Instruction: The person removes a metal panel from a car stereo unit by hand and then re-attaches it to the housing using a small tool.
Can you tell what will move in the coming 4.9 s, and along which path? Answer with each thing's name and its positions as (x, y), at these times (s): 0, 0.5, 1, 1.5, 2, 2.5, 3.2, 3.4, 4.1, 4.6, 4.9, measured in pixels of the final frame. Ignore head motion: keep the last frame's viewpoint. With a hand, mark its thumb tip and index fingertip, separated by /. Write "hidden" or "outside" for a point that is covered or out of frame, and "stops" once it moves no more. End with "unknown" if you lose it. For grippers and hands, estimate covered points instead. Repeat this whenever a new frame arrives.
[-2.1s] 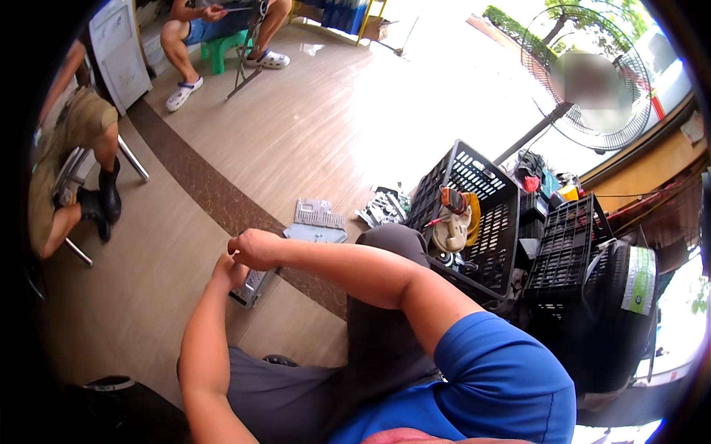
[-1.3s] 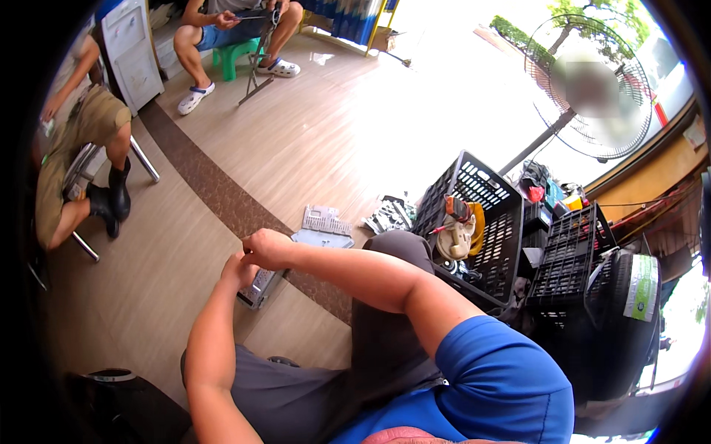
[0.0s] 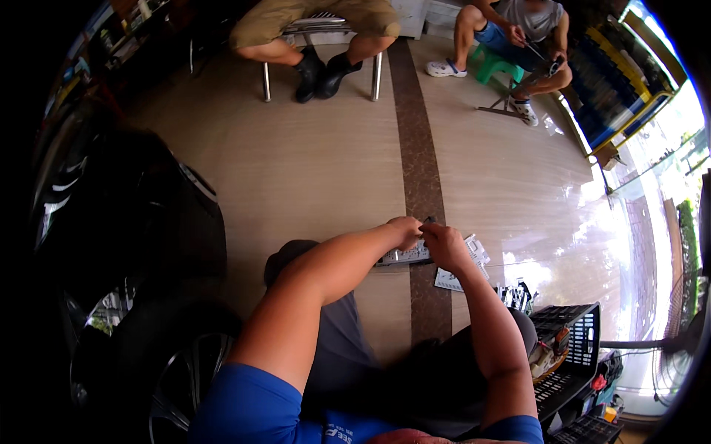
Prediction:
left hand: (415, 243)/(419, 238) (410, 238)/(414, 237) (417, 240)/(419, 236) (405, 239)/(410, 242) (408, 236)/(410, 238) (402, 235)/(407, 238) (410, 233)/(409, 235) (406, 233)/(404, 235) (412, 237)/(417, 230) (409, 235)/(410, 228) (403, 234)/(405, 227)
right hand: (426, 234)/(423, 228) (428, 230)/(428, 228) (429, 232)/(426, 226) (437, 228)/(436, 227) (427, 231)/(424, 226) (428, 228)/(428, 224) (422, 232)/(421, 230) (416, 230)/(423, 223) (411, 229)/(410, 226) (410, 229)/(407, 225) (407, 231)/(403, 225)

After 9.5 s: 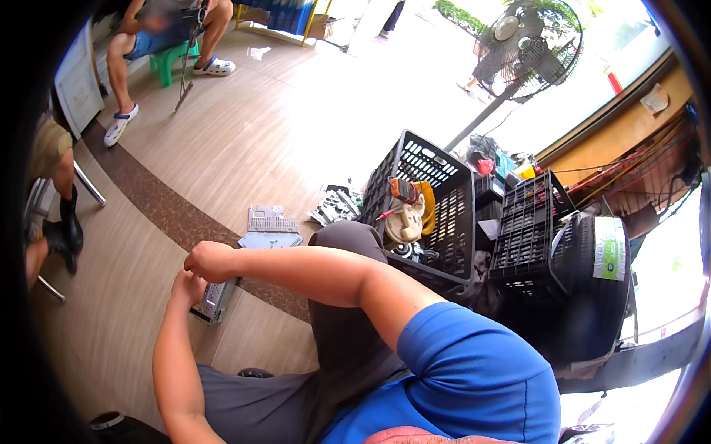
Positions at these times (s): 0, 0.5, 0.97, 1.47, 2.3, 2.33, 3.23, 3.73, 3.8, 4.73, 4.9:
right hand: (194, 274)/(193, 272) (194, 273)/(201, 267) (196, 277)/(196, 275) (193, 275)/(200, 269) (200, 273)/(200, 270) (198, 273)/(197, 270) (197, 269)/(195, 262) (200, 267)/(197, 264) (200, 266)/(199, 264) (201, 258)/(201, 253) (202, 259)/(201, 253)

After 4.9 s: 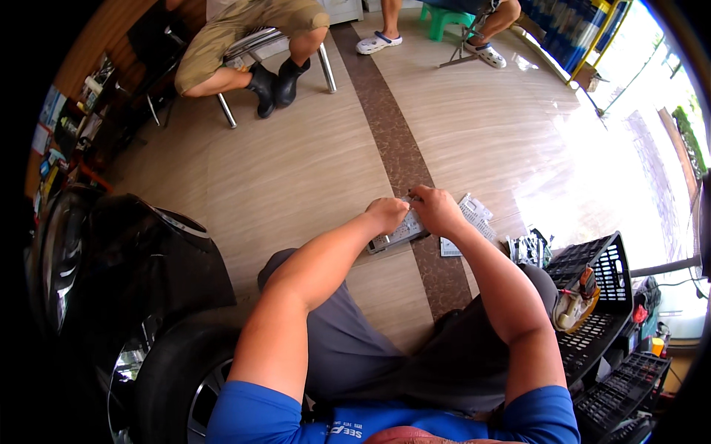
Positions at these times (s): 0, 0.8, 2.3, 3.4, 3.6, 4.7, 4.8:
small dark-handled screwdriver: (413, 200) (430, 184) (467, 142) (500, 156) (498, 156) (418, 182) (417, 173)
left hand: (401, 213)/(396, 218) (404, 202)/(403, 200) (401, 162)/(401, 166) (392, 142)/(393, 147) (390, 142)/(391, 148) (412, 159)/(413, 163) (413, 157)/(413, 160)
right hand: (414, 202)/(415, 196) (436, 173)/(437, 174) (477, 151)/(475, 140) (495, 157)/(491, 150) (490, 158)/(487, 151) (418, 187)/(414, 176) (417, 186)/(412, 174)

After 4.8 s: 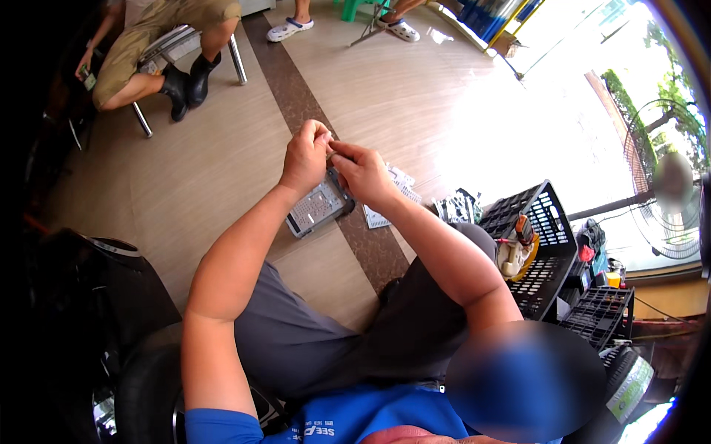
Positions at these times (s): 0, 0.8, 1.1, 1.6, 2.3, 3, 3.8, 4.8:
small dark-handled screwdriver: (331, 151) (341, 153) (342, 157) (349, 155) (348, 151) (391, 191) hidden (370, 159)
left hand: (326, 136)/(326, 139) (333, 139)/(331, 140) (338, 144)/(333, 145) (344, 150)/(343, 145) (339, 166)/(337, 154) (292, 189)/(290, 172) (301, 185)/(299, 169) (299, 189)/(297, 173)
right hand: (332, 163)/(326, 153) (340, 156)/(332, 146) (346, 153)/(336, 149) (353, 144)/(344, 151) (355, 149)/(349, 152) (392, 190)/(392, 190) (399, 210)/(401, 210) (355, 154)/(354, 147)

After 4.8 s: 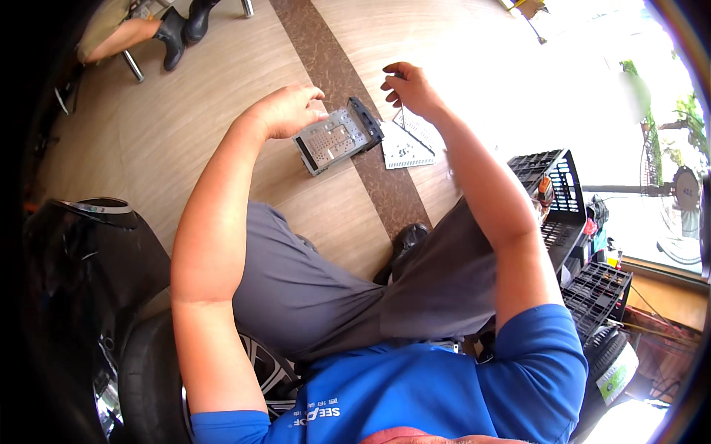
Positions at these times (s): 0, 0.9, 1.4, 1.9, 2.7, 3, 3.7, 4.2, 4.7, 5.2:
small dark-handled screwdriver: (400, 89) (364, 95) (363, 99) (353, 101) (332, 108) (332, 114) (337, 107) (335, 111) (332, 114) (328, 118)
left hand: (320, 115)/(317, 97) (319, 137)/(317, 119) (326, 142)/(325, 123) (330, 146)/(322, 133) (331, 154)/(323, 141) (328, 154)/(319, 142) (312, 139)/(306, 127) (316, 136)/(314, 129) stops
right hand: (385, 82)/(382, 74) (359, 100)/(360, 93) (358, 106)/(360, 102) (352, 108)/(354, 104) (333, 112)/(330, 103) (333, 117)/(337, 112) (339, 112)/(337, 104) (337, 113)/(335, 107) (336, 114)/(333, 109) (343, 120)/(332, 113)

